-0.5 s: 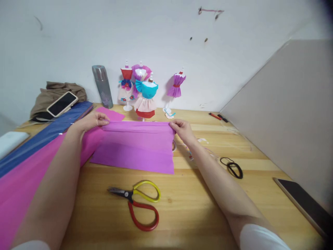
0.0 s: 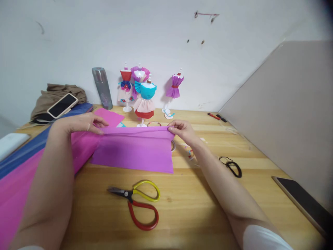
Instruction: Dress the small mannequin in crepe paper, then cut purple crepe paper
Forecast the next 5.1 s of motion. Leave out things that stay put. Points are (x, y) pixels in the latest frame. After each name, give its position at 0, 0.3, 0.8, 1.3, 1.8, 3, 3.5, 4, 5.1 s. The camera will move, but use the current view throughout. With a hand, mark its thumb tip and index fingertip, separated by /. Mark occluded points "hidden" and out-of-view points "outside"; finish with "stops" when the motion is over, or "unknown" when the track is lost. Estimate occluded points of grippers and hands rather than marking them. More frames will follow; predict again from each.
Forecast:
left hand: (104, 133)/(108, 126) (129, 140)/(132, 131) (135, 137)/(139, 130) (124, 126)/(120, 129) (124, 133)/(117, 135) (111, 125)/(106, 123) unknown
right hand: (166, 129)/(168, 130) (167, 132)/(169, 134) (169, 124)/(173, 132) (170, 126)/(173, 131) (163, 136)/(171, 139) (168, 130)/(174, 133) (169, 125)/(172, 119) (170, 123)/(169, 120) (169, 126)/(168, 122)

